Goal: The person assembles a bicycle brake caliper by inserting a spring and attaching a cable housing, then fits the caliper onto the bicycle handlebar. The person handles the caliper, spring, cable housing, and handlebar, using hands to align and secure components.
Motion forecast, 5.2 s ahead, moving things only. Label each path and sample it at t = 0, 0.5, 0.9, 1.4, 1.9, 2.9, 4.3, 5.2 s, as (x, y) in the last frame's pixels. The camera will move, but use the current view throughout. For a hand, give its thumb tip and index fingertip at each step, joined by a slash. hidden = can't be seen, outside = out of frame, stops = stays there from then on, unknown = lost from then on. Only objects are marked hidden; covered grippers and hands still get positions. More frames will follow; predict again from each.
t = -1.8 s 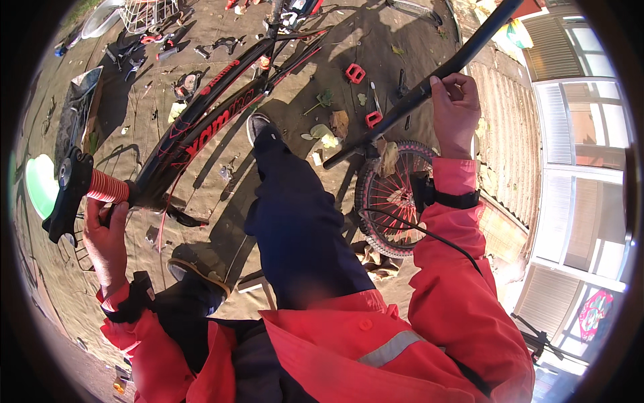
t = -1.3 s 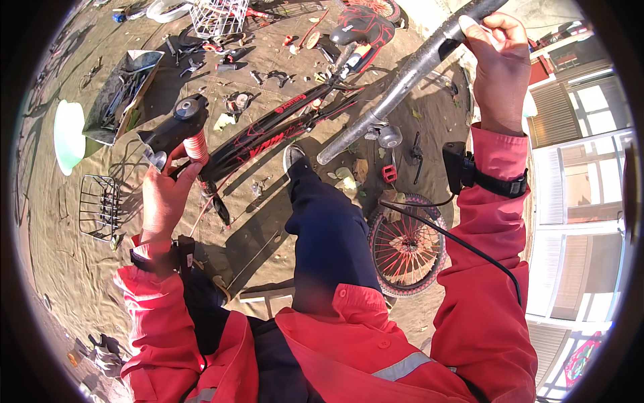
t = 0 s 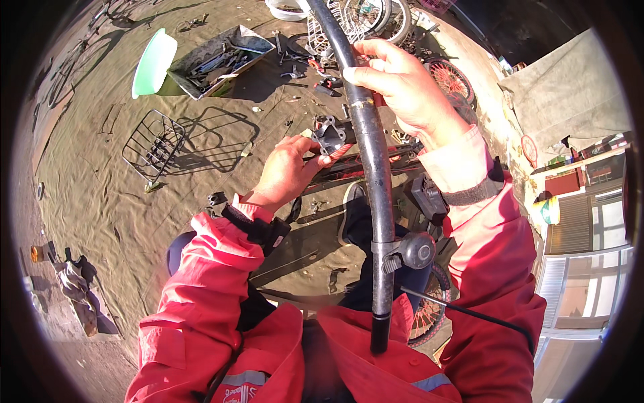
black handlebar with bell: (362, 106) (329, 110) (318, 120) (319, 122) (317, 122) (318, 120) (226, 126) (180, 127)
black and red bicycle frame: (397, 156) (373, 162) (362, 164) (363, 164) (362, 165) (372, 164) (356, 170) (356, 166)
left hand: (327, 162)/(314, 151) (325, 160)/(320, 149) (321, 162)/(322, 147) (320, 159)/(317, 146) (317, 143)/(317, 115) (319, 134)/(329, 124) (204, 122)/(218, 116) (199, 117)/(193, 106)
right hand: (344, 73)/(345, 52) (310, 80)/(316, 59) (297, 95)/(300, 73) (297, 100)/(293, 80) (296, 97)/(290, 80) (353, 119)/(341, 103) (339, 135)/(336, 106) (337, 131)/(335, 106)

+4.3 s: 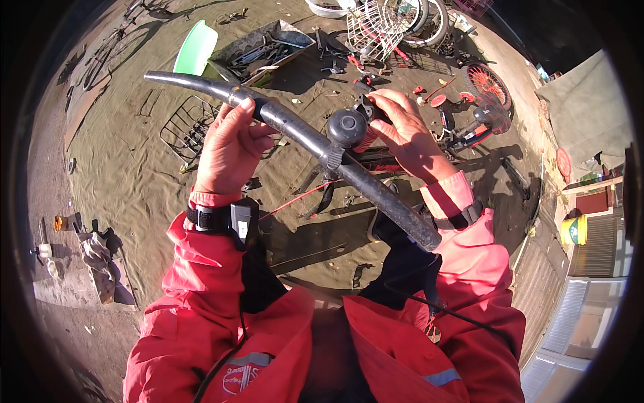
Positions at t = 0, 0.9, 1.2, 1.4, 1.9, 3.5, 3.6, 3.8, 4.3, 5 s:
black handlebar with bell: (264, 109) (219, 108) (252, 108) (273, 108) (281, 110) (345, 117) stops
black and red bicycle frame: (387, 161) (387, 157) (385, 159) (384, 159) (384, 159) (433, 162) (434, 162) (437, 161) (430, 156) (425, 139)
left hand: (243, 103)/(256, 99) (238, 100)/(233, 90) (263, 114)/(250, 85) (263, 110)/(263, 89) (278, 108)/(270, 87) (338, 104)/(339, 105) (339, 104)/(339, 105) (340, 105)/(340, 104) (334, 104)/(349, 110) (324, 93)/(353, 107)
right hand: (373, 125)/(371, 98) (371, 121)/(369, 97) (372, 122)/(370, 97) (373, 122)/(371, 96) (373, 125)/(372, 99) (364, 121)/(364, 95) (364, 122)/(364, 95) (360, 127)/(362, 94) (338, 158)/(367, 99) (335, 162)/(368, 102)

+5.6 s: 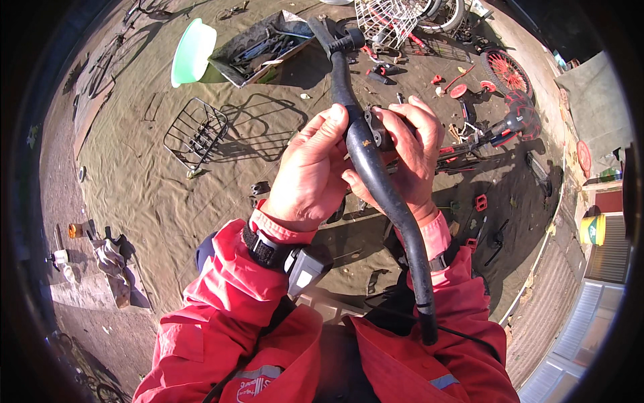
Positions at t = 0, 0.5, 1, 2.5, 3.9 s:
left hand: (332, 110)/(355, 118) (322, 105)/(359, 117) (341, 84)/(349, 104) (328, 89)/(347, 96) (323, 89)/(349, 92)
right hand: (337, 172)/(383, 107) (336, 153)/(379, 109) (335, 150)/(378, 107) (331, 145)/(376, 100) (335, 138)/(373, 101)

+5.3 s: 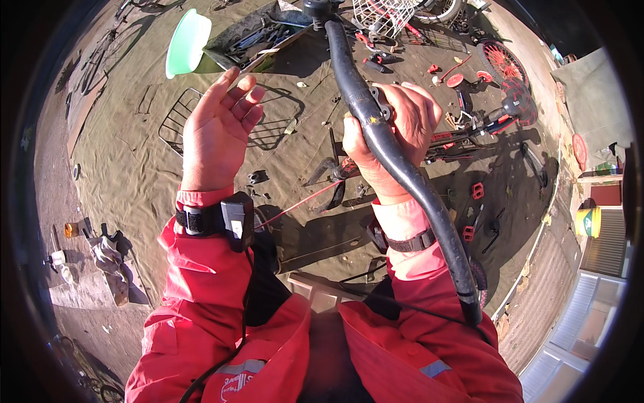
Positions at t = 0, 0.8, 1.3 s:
black handlebar with bell: (369, 117) (396, 108) (421, 86)
black and red bicycle frame: (445, 147) (349, 148) (353, 141)
left hand: (220, 83)/(240, 73) (195, 159)/(195, 157) (246, 200)/(250, 191)
right hand: (341, 117)/(376, 88) (366, 109)/(398, 80) (416, 115)/(425, 85)

